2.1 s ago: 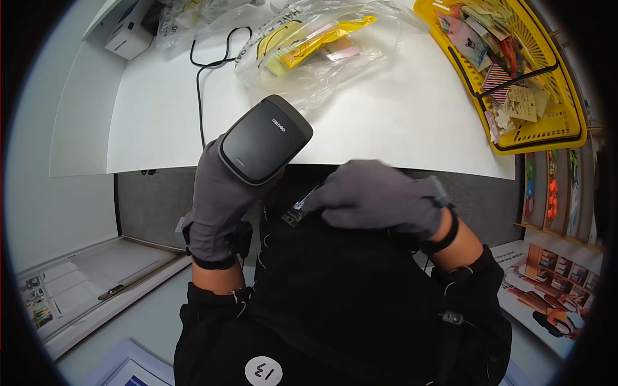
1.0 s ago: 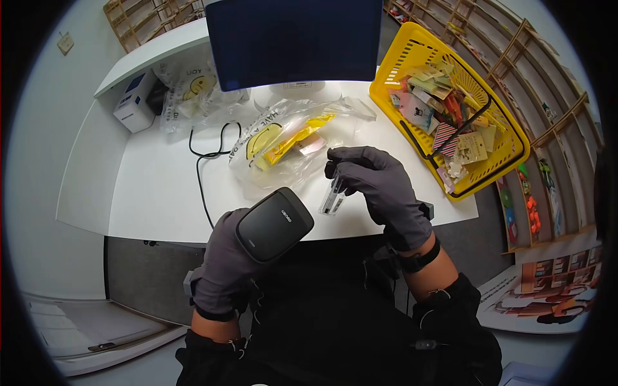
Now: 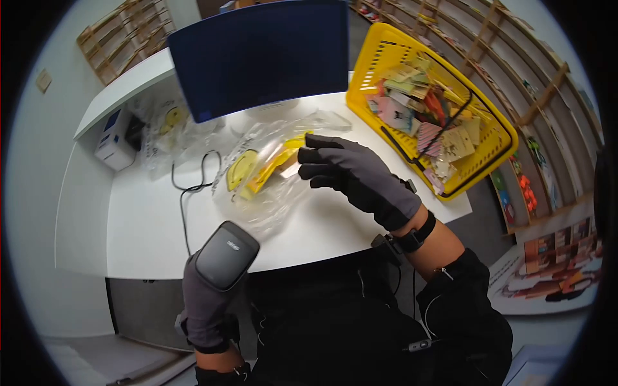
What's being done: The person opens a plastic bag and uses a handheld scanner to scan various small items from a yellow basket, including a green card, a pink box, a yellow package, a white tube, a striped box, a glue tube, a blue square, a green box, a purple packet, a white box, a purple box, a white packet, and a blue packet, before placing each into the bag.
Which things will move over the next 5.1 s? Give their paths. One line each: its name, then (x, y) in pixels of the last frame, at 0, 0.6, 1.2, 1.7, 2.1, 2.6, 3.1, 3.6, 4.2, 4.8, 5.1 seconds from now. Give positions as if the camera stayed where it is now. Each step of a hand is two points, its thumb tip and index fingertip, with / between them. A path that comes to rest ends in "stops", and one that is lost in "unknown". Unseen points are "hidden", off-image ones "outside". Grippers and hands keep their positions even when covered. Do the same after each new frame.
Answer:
black handheld barcode scanner: (227, 255) (222, 239) (223, 240) (223, 241) (226, 241) (218, 248) (266, 248) (290, 248) (268, 253) (215, 252) (205, 240)
striped airmail tin box: (429, 139) (429, 139) (429, 139) (425, 134) (422, 130) (407, 148) (348, 197) (338, 211) (329, 187) (265, 148) (274, 154)
left hand: (246, 271)/(237, 256) (234, 258)/(222, 251) (233, 259)/(222, 252) (229, 259)/(223, 253) (236, 261)/(225, 254) (233, 263)/(223, 252) (279, 266)/(263, 240) (301, 271)/(285, 240) (283, 269)/(270, 248) (236, 268)/(228, 250) (220, 259)/(215, 248)
right hand: (321, 151)/(307, 143) (455, 155)/(463, 139) (422, 145)/(452, 129) (402, 136)/(436, 113) (418, 143)/(445, 121) (418, 145)/(401, 128) (374, 177)/(325, 180) (354, 228)/(327, 180) (329, 205)/(322, 169) (268, 162)/(268, 134) (288, 171)/(284, 143)

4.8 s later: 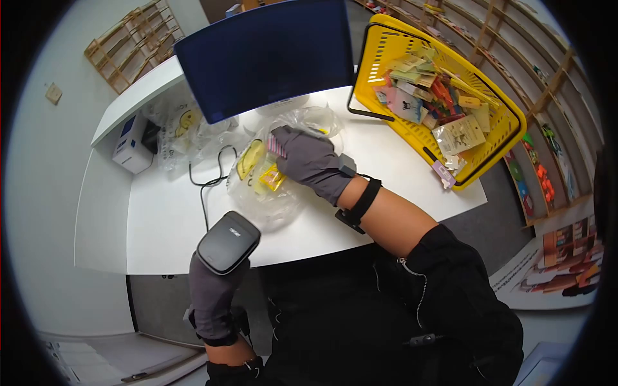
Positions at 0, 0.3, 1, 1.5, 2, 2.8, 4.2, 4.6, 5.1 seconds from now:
black handheld barcode scanner: (228, 243) (220, 233) (226, 231) (232, 234) (270, 250) (286, 241) stops
striped airmail tin box: (277, 145) (286, 149) (290, 147) stops
purple pack with glue tube: (445, 172) (445, 172) (441, 163) (437, 156) (345, 209) (341, 210) (292, 155) (281, 158) (273, 169)
left hand: (248, 259)/(241, 241) (234, 251)/(229, 241) (236, 247)/(234, 246) (243, 251)/(239, 244) (278, 264)/(269, 252) (298, 260)/(291, 240) (299, 267)/(293, 247) stops
right hand: (279, 157)/(278, 131) (297, 164)/(293, 137) (438, 170)/(439, 160) (450, 154)/(449, 147) (369, 200)/(356, 189) (351, 220)/(345, 202) (302, 164)/(296, 145) (294, 151)/(286, 135) (419, 109)/(425, 98)

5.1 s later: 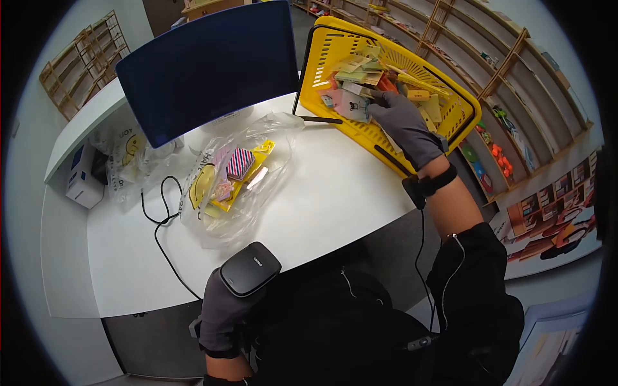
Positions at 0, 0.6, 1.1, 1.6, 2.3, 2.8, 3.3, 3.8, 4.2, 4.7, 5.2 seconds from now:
pink and blue pouch: (348, 104) (346, 104) (353, 117) (287, 232) (281, 229) (268, 230) (272, 231) (269, 174) (229, 155) (217, 195) (217, 195)
right hand: (368, 108)/(373, 96) (359, 107)/(371, 100) (368, 127)/(370, 122) (318, 242)/(311, 237) (311, 248)/(306, 240) (281, 256)/(279, 206) (285, 251)/(278, 212) (277, 169)/(284, 178) (242, 161)/(240, 167) (235, 167)/(250, 178) (304, 205)/(300, 177)

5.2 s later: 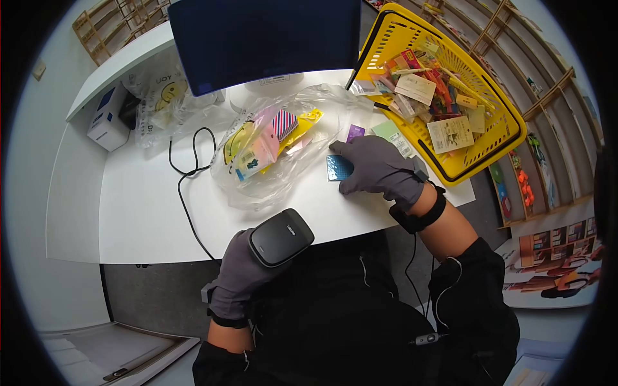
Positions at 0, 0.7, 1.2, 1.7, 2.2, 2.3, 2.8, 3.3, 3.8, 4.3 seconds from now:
blue square packet: (339, 167) (335, 171) (347, 239) (339, 203) (326, 207) (326, 208) (303, 113) (297, 108) stops
right hand: (343, 182)/(343, 154) (343, 188)/(338, 159) (347, 238)/(336, 214) (346, 184)/(328, 203) (334, 190)/(316, 200) (334, 186)/(318, 197) (317, 109)/(300, 115) (362, 126)/(349, 124) (384, 157)/(394, 123) (396, 149)/(393, 125)

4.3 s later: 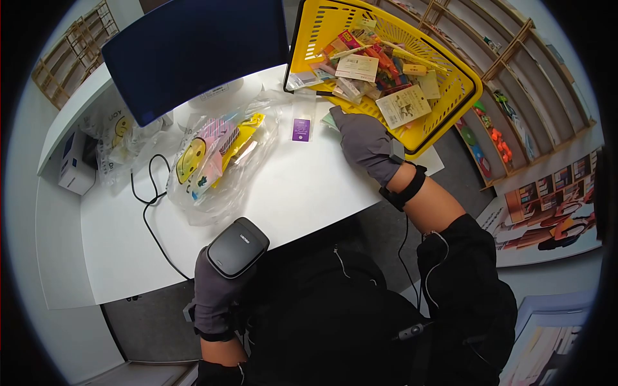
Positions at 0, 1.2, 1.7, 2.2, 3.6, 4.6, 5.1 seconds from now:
black handheld barcode scanner: (238, 247) (243, 248) (240, 239) (233, 240) (234, 241) (252, 253) (242, 245)
flat green box: (332, 121) (295, 197) (292, 182) (233, 125) (214, 141) stops
clear packet with purple label: (302, 124) (302, 124) (302, 124) hidden hidden (300, 193) (297, 194)
right hand: (346, 134)/(338, 110) (311, 202)/(300, 188) (300, 182)/(290, 166) (231, 146)/(233, 136) (302, 125)/(305, 97) (318, 191)/(300, 166) (314, 192)/(295, 170)

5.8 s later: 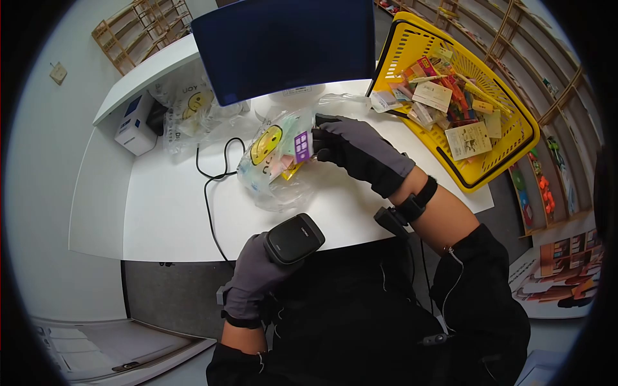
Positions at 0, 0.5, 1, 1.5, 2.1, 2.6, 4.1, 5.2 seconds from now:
black handheld barcode scanner: (295, 239) (293, 240) (243, 224) (211, 210) (223, 205) (205, 189) (212, 194) (212, 194)
left hand: (304, 257)/(295, 243) (305, 257)/(297, 243) (257, 240)/(252, 229) (227, 227)/(224, 217) (225, 220)/(221, 214) (205, 204)/(201, 194) (482, 229)/(483, 229) (493, 276)/(493, 264)
right hand: (322, 132)/(311, 128) (342, 155)/(331, 146) (582, 169)/(580, 148) unknown

